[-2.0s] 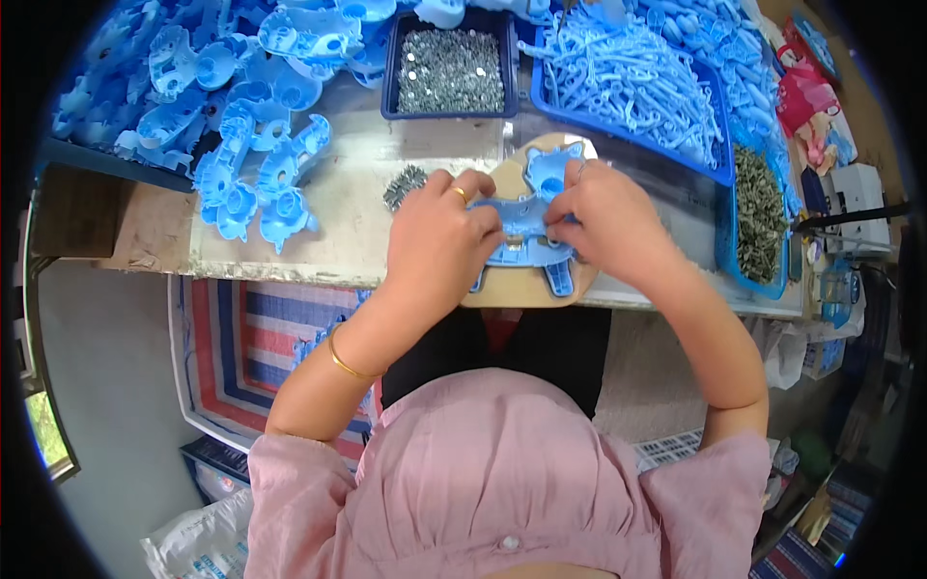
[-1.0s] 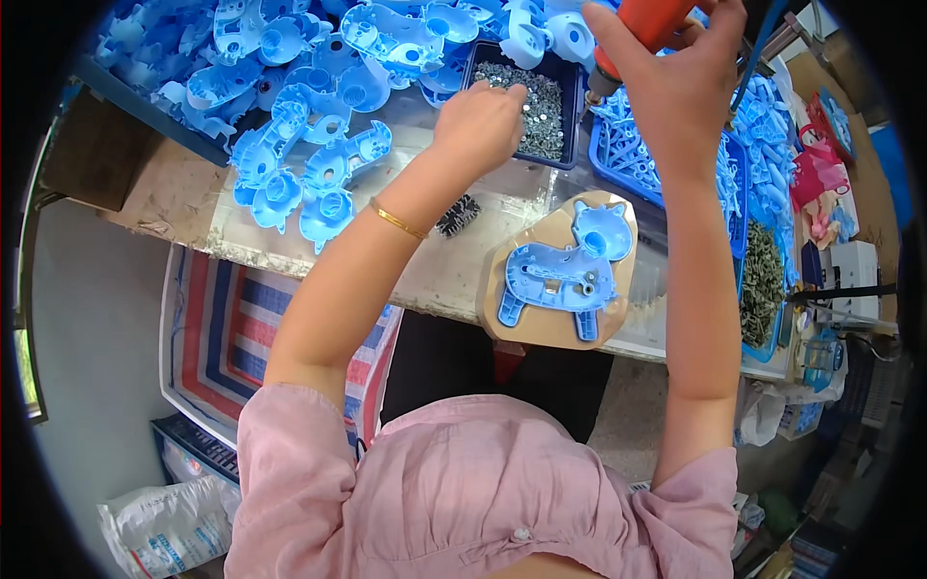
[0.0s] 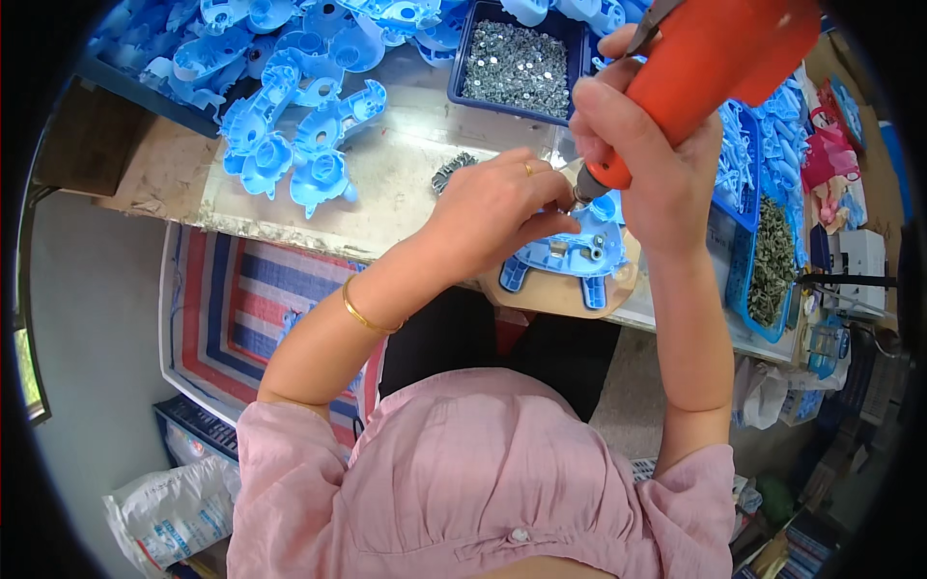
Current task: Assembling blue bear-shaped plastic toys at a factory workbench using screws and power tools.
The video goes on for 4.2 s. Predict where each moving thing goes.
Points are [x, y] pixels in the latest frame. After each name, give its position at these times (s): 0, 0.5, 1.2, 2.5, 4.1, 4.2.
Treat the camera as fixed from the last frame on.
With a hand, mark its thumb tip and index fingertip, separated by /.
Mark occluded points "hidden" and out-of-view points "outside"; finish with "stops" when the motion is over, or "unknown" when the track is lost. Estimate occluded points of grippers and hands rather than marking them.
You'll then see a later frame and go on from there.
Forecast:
orange electric screwdriver: [702, 69] [673, 92] [677, 105] hidden outside outside
silver pneumatic dispenser with blue hose: hidden [705, 114] hidden hidden outside outside
blue bear body shell with legs: [577, 246] [577, 246] [577, 246] [577, 246] [298, 321] [315, 317]
left hand: [567, 234]/[562, 198] [544, 262]/[552, 183] [543, 258]/[549, 187] [573, 289]/[581, 243] [299, 361]/[283, 305] [308, 358]/[292, 295]
right hand: [592, 94]/[603, 44] [556, 134]/[570, 93] [548, 147]/[565, 125] unknown

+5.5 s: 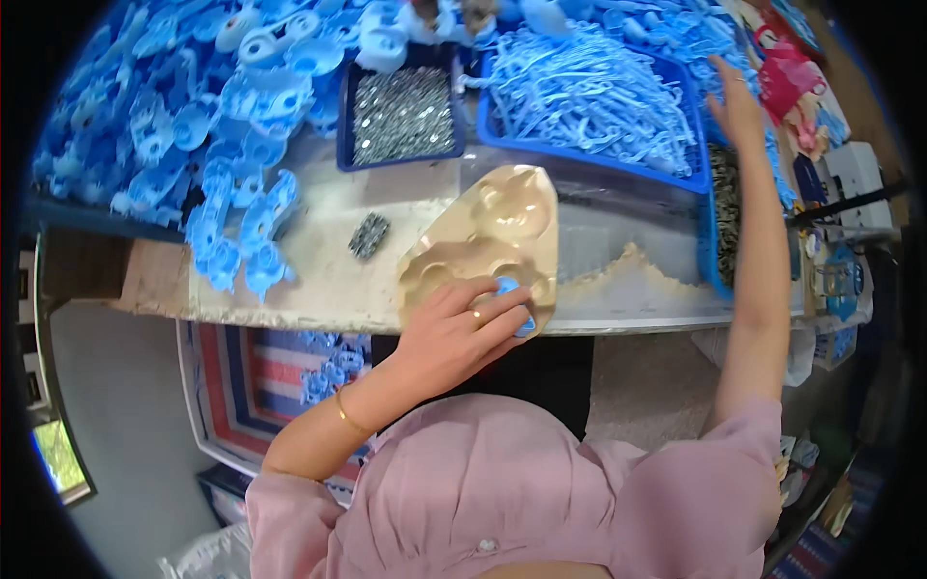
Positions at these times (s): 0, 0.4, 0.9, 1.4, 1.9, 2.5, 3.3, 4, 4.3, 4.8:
blue bear body shell: [265, 227] [265, 227] [266, 230] [379, 233] [474, 250] [480, 257] stops
blue plastic bear leg: hidden [525, 219] [417, 305] [408, 323] stops
thin blue plastic link rod: hidden hidden hidden hidden hidden hidden hidden [521, 268] [509, 272] [520, 288]
left hand: [514, 335]/[521, 310] [504, 355]/[499, 332] [287, 290]/[278, 277] [325, 323]/[321, 293] [447, 318]/[418, 232] [442, 318]/[418, 239] [444, 305]/[435, 239] [490, 295]/[511, 252] [495, 296]/[511, 279] [505, 294]/[505, 294]
right hand: [712, 92]/[711, 60] [538, 212]/[535, 184] [446, 303]/[429, 262] [417, 258]/[412, 174] [481, 308]/[455, 282] [500, 309]/[467, 281] [618, 122]/[621, 109] [687, 231]/[681, 210] [732, 227]/[729, 213] [638, 248]/[637, 230]

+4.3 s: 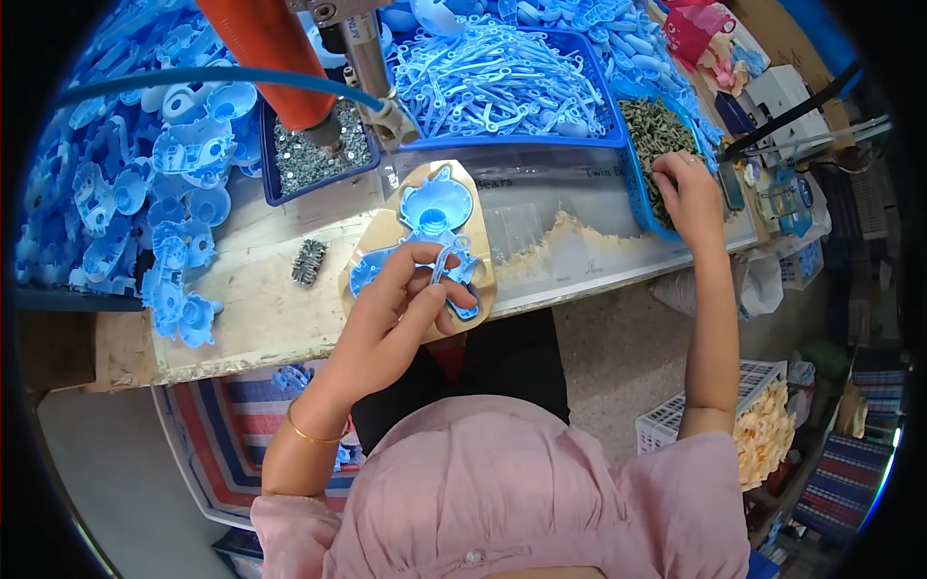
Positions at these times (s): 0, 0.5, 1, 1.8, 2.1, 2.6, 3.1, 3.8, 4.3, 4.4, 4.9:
orange electric screwdriver: [272, 58] [272, 58] [272, 58] [272, 58] [272, 58] [272, 58] [272, 58] [272, 58] [272, 58] [272, 58] [342, 12]
thin blue plastic link rod: [443, 261] [459, 274] [459, 284] hidden hidden [418, 268] [426, 271] stops
small metal spring: hidden [551, 212] [459, 267] [460, 251] [461, 246] [437, 252] hidden hidden hidden hidden [370, 281]
left hand: [435, 287]/[449, 268] [446, 284]/[447, 284] [464, 289]/[441, 276] [421, 305]/[419, 294] [404, 307]/[384, 249] [400, 281]/[386, 253] [399, 282]/[391, 279] [400, 279]/[391, 276] [403, 280]/[391, 271] [400, 268]/[382, 269] [336, 167]/[319, 164]
right hand: [663, 173]/[657, 160] [568, 211]/[563, 194] [473, 264]/[464, 260] [437, 298]/[428, 278] [466, 250]/[462, 228] [451, 249]/[452, 230] [452, 258]/[446, 252] [458, 262]/[459, 248] [352, 174]/[357, 132] [277, 102]/[276, 39] [249, 92]/outside

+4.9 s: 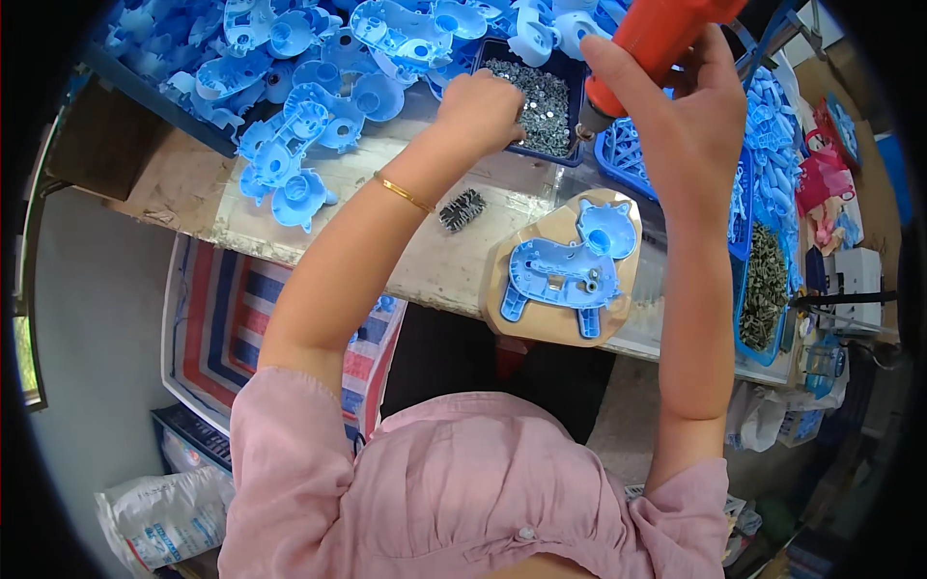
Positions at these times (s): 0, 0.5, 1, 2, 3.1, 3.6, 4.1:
orange electric screwdriver: [659, 41] [705, 82] [727, 120] [716, 130] [652, 148] [639, 13] [639, 13]
silver pneumatic dispenser with blue hose: [659, 8] [659, 8] [659, 8] [659, 8] [659, 8] [659, 8] [746, 192]
left hand: [518, 138]/[501, 126] [570, 194]/[564, 183] [584, 244]/[577, 229] [566, 263]/[558, 249] [546, 292]/[544, 229] [551, 293]/[548, 221] [576, 316]/[579, 289]
right hand: [594, 47]/outside [674, 150]/[700, 93] [696, 194]/[719, 140] [624, 157]/[635, 101] [553, 188]/[558, 172] unknown

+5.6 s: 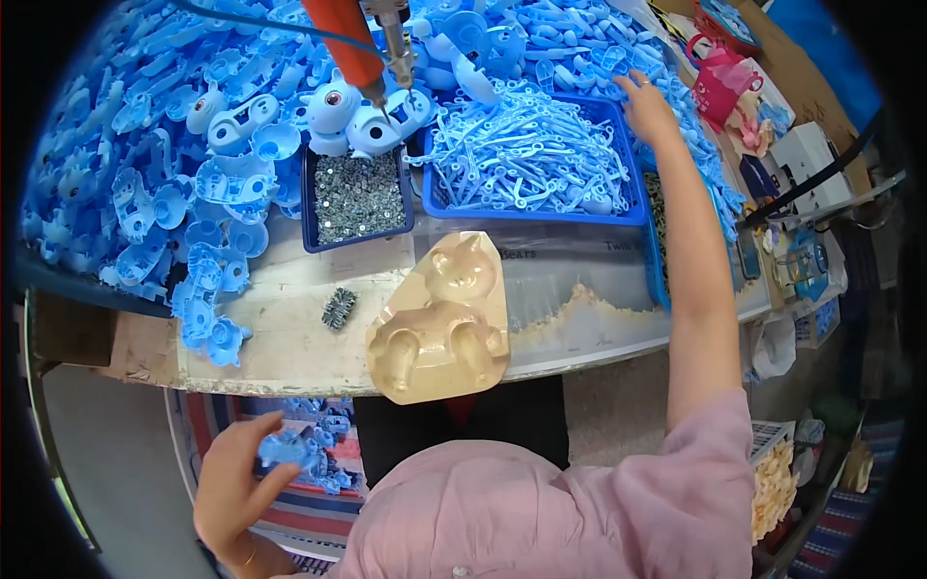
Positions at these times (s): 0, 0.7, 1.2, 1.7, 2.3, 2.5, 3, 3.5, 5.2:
blue bear body shell: [204, 307] [204, 307] [204, 307] [204, 307] [306, 292] [414, 369] [439, 312] [446, 308] [441, 315]
blue plastic bear leg: hidden [484, 307] [400, 349] [407, 345] [404, 379] stops
blue plastic bear leg: hidden hidden hidden [476, 342] [479, 368] stops
left hand: [296, 473]/[276, 426] [480, 330]/[493, 285] [403, 392]/[421, 369] [402, 383]/[403, 364] [262, 391]/[268, 373] [345, 395]/[353, 363] [414, 365]/[388, 299] [424, 365]/[413, 309] [455, 350]/[462, 335]
right hand: [637, 98]/[621, 77] [597, 125]/[597, 119] [628, 74]/[627, 61] [500, 381]/[481, 372] [426, 359]/[410, 294] [458, 406]/[453, 319] [451, 364]/[424, 344] [460, 359]/[431, 341] [679, 220]/[687, 210]

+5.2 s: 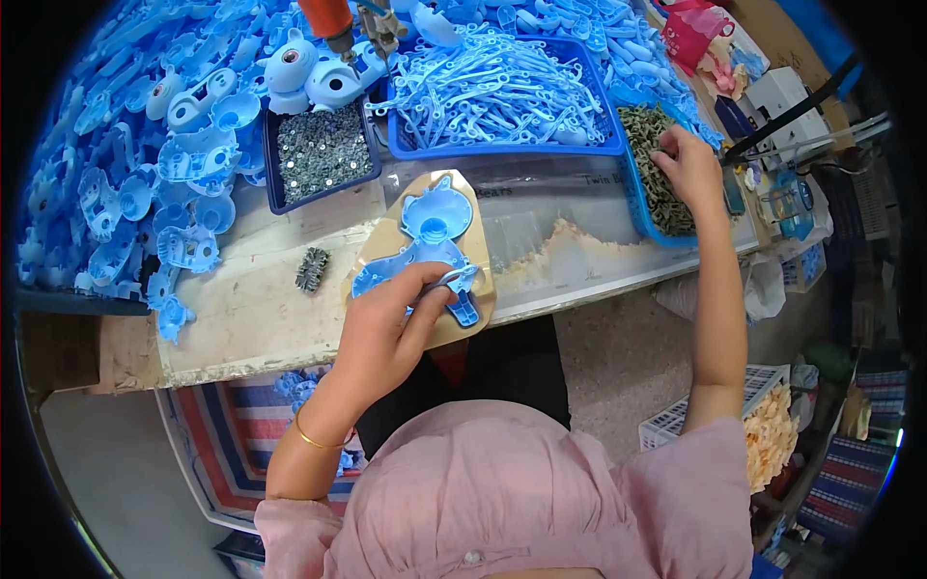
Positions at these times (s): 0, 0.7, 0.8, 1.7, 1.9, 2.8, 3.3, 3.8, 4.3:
orange electric screwdriver: [327, 17] [327, 17] [327, 17] [327, 17] [327, 17] [327, 17] [327, 17] [329, 48] [391, 20]
thin blue plastic link rod: [453, 275] [455, 278] [453, 278] [461, 301] [442, 290] [417, 279] stops
small metal spring: hidden [548, 209] [548, 209] [458, 292] [437, 287] [425, 278] [418, 273] stops
left hand: [436, 294]/[442, 277] [449, 293]/[445, 281] [454, 290]/[447, 279] [462, 309]/[456, 304] [445, 308]/[435, 282] [403, 292]/[390, 282] [395, 269]/[375, 262] [346, 164]/[335, 155] [343, 161]/[334, 150]
right hand: [659, 154]/[666, 143] [605, 176]/[600, 167] [576, 200]/[569, 191] [473, 288]/[465, 279] [463, 293]/[454, 271] [455, 264]/[453, 253] [321, 128]/[316, 78] [236, 70]/outside [288, 70]/[300, 19]

